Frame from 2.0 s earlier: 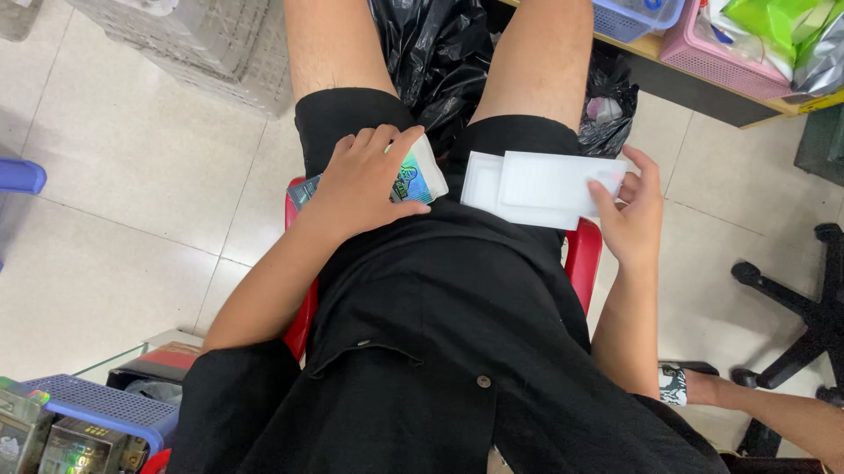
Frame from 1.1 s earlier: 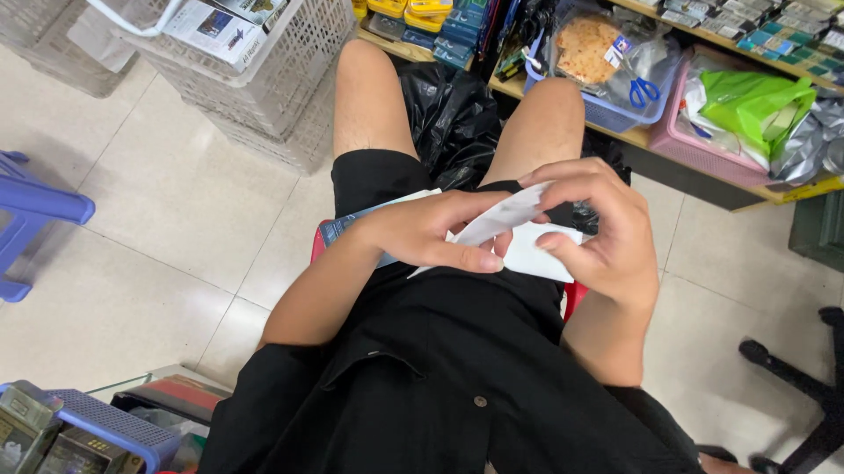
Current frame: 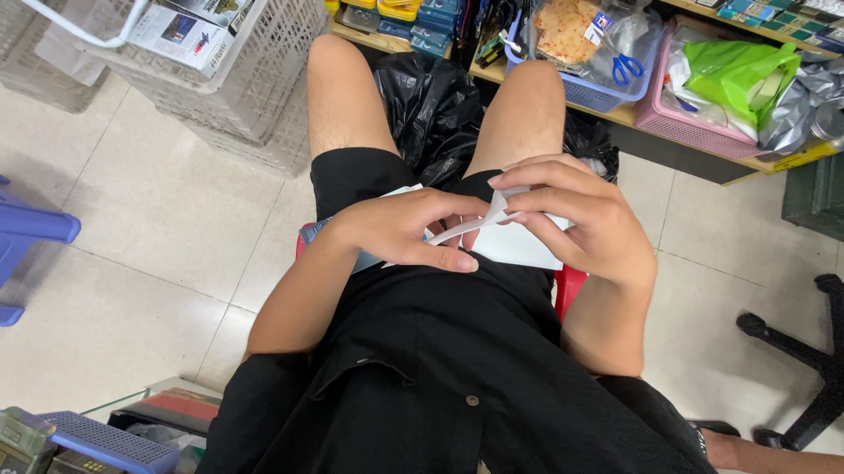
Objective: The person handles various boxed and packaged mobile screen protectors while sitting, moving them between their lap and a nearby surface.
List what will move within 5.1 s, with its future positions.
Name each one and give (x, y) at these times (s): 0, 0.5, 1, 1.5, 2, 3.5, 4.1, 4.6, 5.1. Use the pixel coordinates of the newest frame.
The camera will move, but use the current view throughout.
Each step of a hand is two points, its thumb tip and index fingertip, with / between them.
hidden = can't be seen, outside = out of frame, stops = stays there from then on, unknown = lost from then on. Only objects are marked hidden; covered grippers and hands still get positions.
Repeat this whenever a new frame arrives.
translucent white sleeve: (468, 226) (482, 222) (499, 179) (439, 124) (388, 103) (460, 225) (457, 227) (464, 188) (447, 193)
screen protector with red tab: hidden hidden (526, 225) (487, 159) (445, 136) (560, 195) (624, 169) (556, 164) (454, 190)
left hand: (469, 272)/(493, 232) (460, 256)/(490, 219) (480, 208)/(519, 198) (441, 148)/(520, 154) (394, 123)/(475, 107) (478, 191)/(483, 170) (484, 196)/(481, 167) (482, 189)/(480, 167) (463, 166)/(466, 134)
right hand: (511, 219)/(510, 207) (533, 232)/(536, 214) (597, 183)/(600, 175) (537, 197)/(558, 128) (444, 295)/(407, 229) (584, 168)/(606, 138) (700, 182)/(765, 165) (602, 150)/(664, 141) (484, 192)/(478, 159)

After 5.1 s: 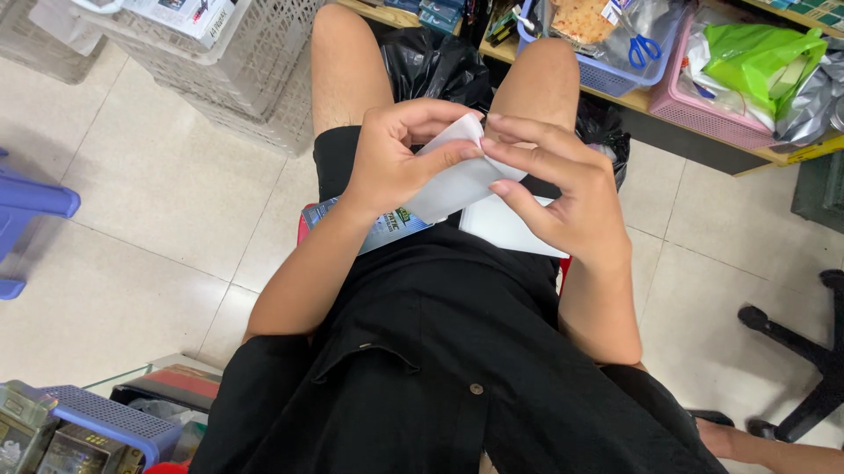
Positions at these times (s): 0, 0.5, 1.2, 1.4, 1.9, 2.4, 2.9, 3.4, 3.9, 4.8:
holographic screen protector box: (382, 226) (411, 207) (398, 190) (411, 211) (415, 216) (423, 226) (415, 209) (362, 227) stops
translucent white sleeve: (455, 178) (533, 163) (511, 186) (505, 204) (497, 217) (519, 213) (533, 211) (536, 215) (490, 230) (490, 225)
screen protector with red tab: (462, 175) (536, 163) (513, 186) (507, 204) (500, 217) hidden hidden hidden hidden hidden
left hand: (472, 150)/(476, 116) (444, 215)/(433, 172) (429, 218)/(415, 135) (437, 238)/(437, 165) (440, 241)/(441, 174) (447, 264)/(440, 175) (430, 244)/(438, 154) (474, 234)/(492, 172) (495, 267)/(527, 230) (495, 262)/(527, 211)
right hand: (494, 178)/(489, 142) (564, 158)/(577, 150) (559, 196)/(583, 187) (551, 209)/(574, 199) (552, 218)/(578, 206) (553, 258)/(560, 201) (557, 225)/(595, 185) (587, 191)/(619, 147) (521, 249)/(523, 201) (555, 219)/(539, 214)

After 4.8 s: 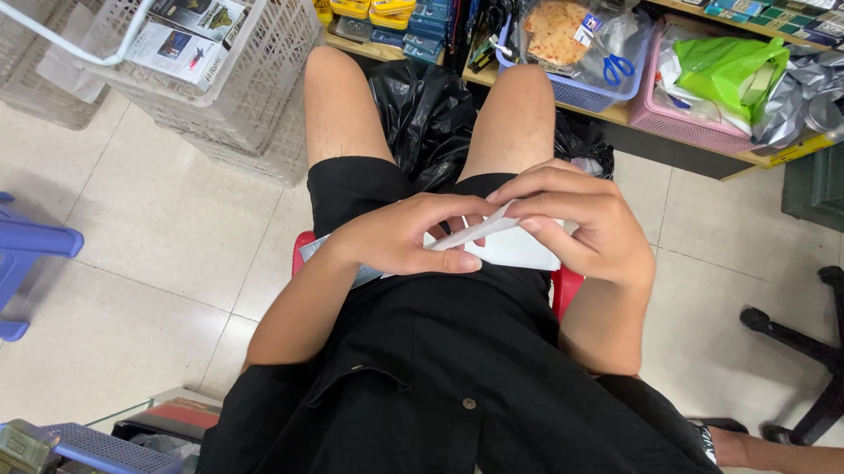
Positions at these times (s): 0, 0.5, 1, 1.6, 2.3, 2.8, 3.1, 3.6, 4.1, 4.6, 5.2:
translucent white sleeve: (468, 233) (473, 243) (499, 222) (412, 135) (437, 145) (468, 179) (466, 178) (480, 194) (449, 238) (456, 202) (491, 205)
screen protector with red tab: hidden hidden (513, 255) (457, 154) (468, 174) (502, 196) (499, 197) (503, 217) (506, 228) (516, 209) (652, 193)
left hand: (475, 268)/(504, 219) (468, 279)/(493, 235) (494, 248)/(541, 219) (409, 170)/(486, 148) (431, 176)/(494, 180) (461, 209)/(505, 228) (459, 210)/(502, 236) (478, 231)/(510, 208) (481, 211)/(488, 200) (472, 196)/(481, 185) (469, 191)/(476, 183)
right hand: (527, 224)/(511, 219) (519, 258)/(526, 236) (596, 216)/(577, 204) (502, 273)/(489, 198) (492, 260)/(445, 172) (725, 219)/(793, 173) (750, 230)/(824, 195) (524, 195)/(552, 158) (511, 199)/(526, 168) (528, 218)/(567, 135) (727, 199)/(750, 179)

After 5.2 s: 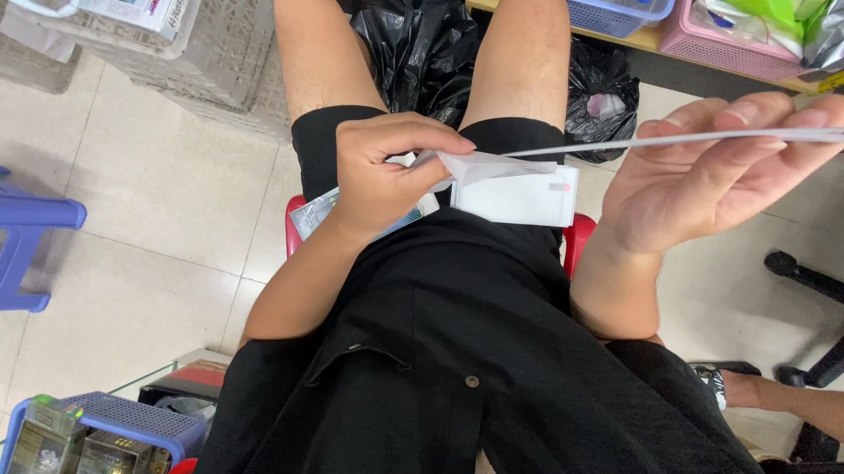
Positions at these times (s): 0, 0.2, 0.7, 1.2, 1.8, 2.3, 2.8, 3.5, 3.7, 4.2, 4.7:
holographic screen protector box: (393, 219) (393, 219) (393, 219) (393, 219) (393, 219) (393, 219) (393, 219) (361, 198) (369, 210) (384, 228) (387, 237)
translucent white sleeve: (481, 166) (475, 164) (475, 162) (473, 157) (459, 159) (446, 154) (477, 143) (502, 186) (510, 214) (482, 222) (445, 222)
screen protector with red tab: (673, 140) (669, 164) (642, 132) (661, 145) (599, 116) (451, 154) (481, 142) (506, 186) (513, 214) (485, 221) (447, 222)
left hand: (456, 151)/(462, 141) (456, 152)/(455, 140) (454, 150)/(452, 135) (456, 149)/(451, 136) (455, 154)/(453, 140) (446, 148)/(441, 130) (414, 170)/(398, 134) (407, 220)/(381, 154) (409, 230)/(388, 180) (427, 253)/(423, 192) (442, 269)/(421, 184)
right hand: (765, 144)/(797, 117) (750, 154)/(787, 127) (717, 145)/(772, 113) (719, 152)/(754, 124) (612, 112)/(756, 86) (491, 152)/(497, 125) (506, 141)/(524, 134) (537, 184)/(568, 179) (549, 214)/(584, 205) (484, 231)/(505, 200) (461, 237)/(468, 221)

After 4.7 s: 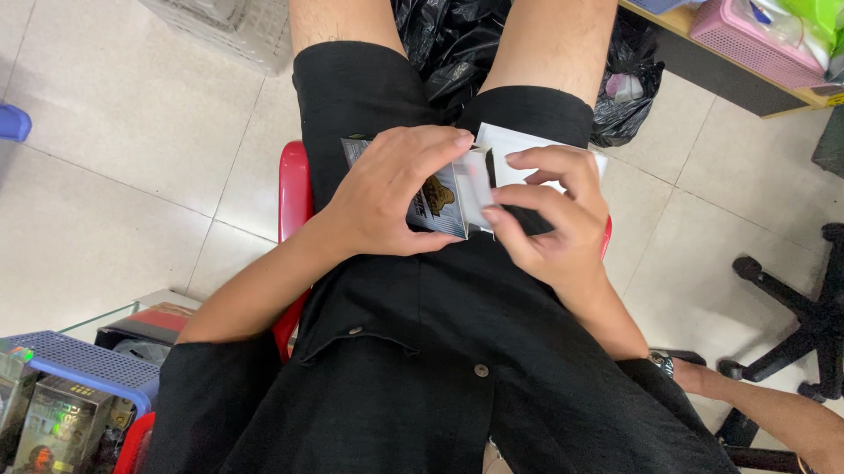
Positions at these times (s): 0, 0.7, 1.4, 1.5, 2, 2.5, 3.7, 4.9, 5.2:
holographic screen protector box: (429, 195) (413, 157) (310, 239) stops
translucent white sleeve: (472, 187) (541, 166) (557, 182) (531, 224) (507, 180) (498, 181) (509, 159) (478, 165) (394, 19)
screen protector with red tab: hidden hidden hidden hidden hidden hidden hidden (511, 198) (456, 105)
left hand: (458, 237)/(462, 139) (444, 196)/(441, 90) (468, 206)/(487, 142) (494, 235)/(533, 153) (489, 234)/(563, 126) (475, 221)/(533, 141) (469, 203)/(536, 144) (498, 226)/(548, 184) (401, 81)/(514, 40)
right hand: (487, 205)/(501, 189) (540, 195)/(595, 122) (615, 179)/(656, 146) (590, 195)/(633, 168) (512, 198)/(580, 180) (544, 167)/(585, 150) (574, 134)/(572, 131) (595, 169)/(623, 106) (442, 276)/(426, 226)

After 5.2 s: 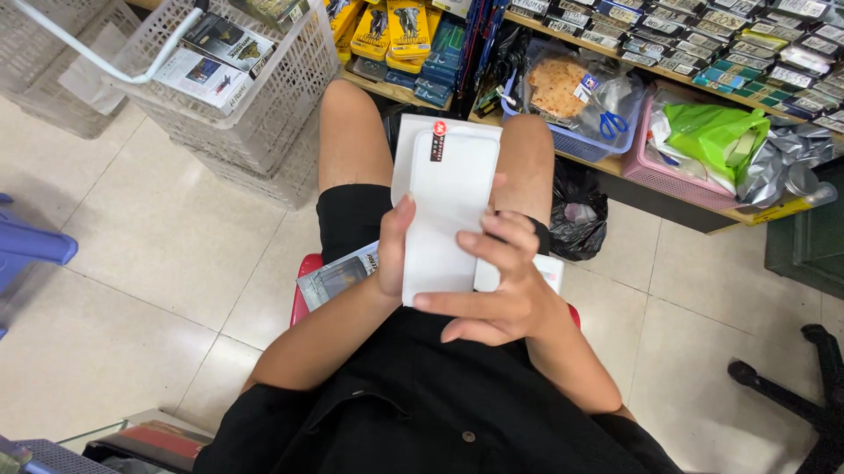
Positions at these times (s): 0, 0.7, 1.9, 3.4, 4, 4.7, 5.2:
holographic screen protector box: (346, 275) (346, 275) (346, 275) (346, 275) (346, 275) (391, 263) (380, 258)
translucent white sleeve: (406, 165) (464, 206) (449, 261) (435, 270) (471, 234) (509, 211) (492, 245)
screen protector with red tab: (448, 213) (490, 255) (662, 240) (504, 214) (474, 231) (513, 210) (495, 245)
left hand: (411, 199)/(485, 174) (455, 228)/(504, 223) (457, 230)/(456, 224) (473, 225)/(471, 214) (477, 231)/(477, 216) (424, 280)/(415, 237) (417, 281)/(398, 210)
right hand: (444, 342)/(430, 299) (549, 315)/(484, 214) (753, 244)/(760, 227) (534, 202)/(579, 186) (524, 222)/(525, 215) (531, 217)/(543, 208) (519, 261)/(537, 248)

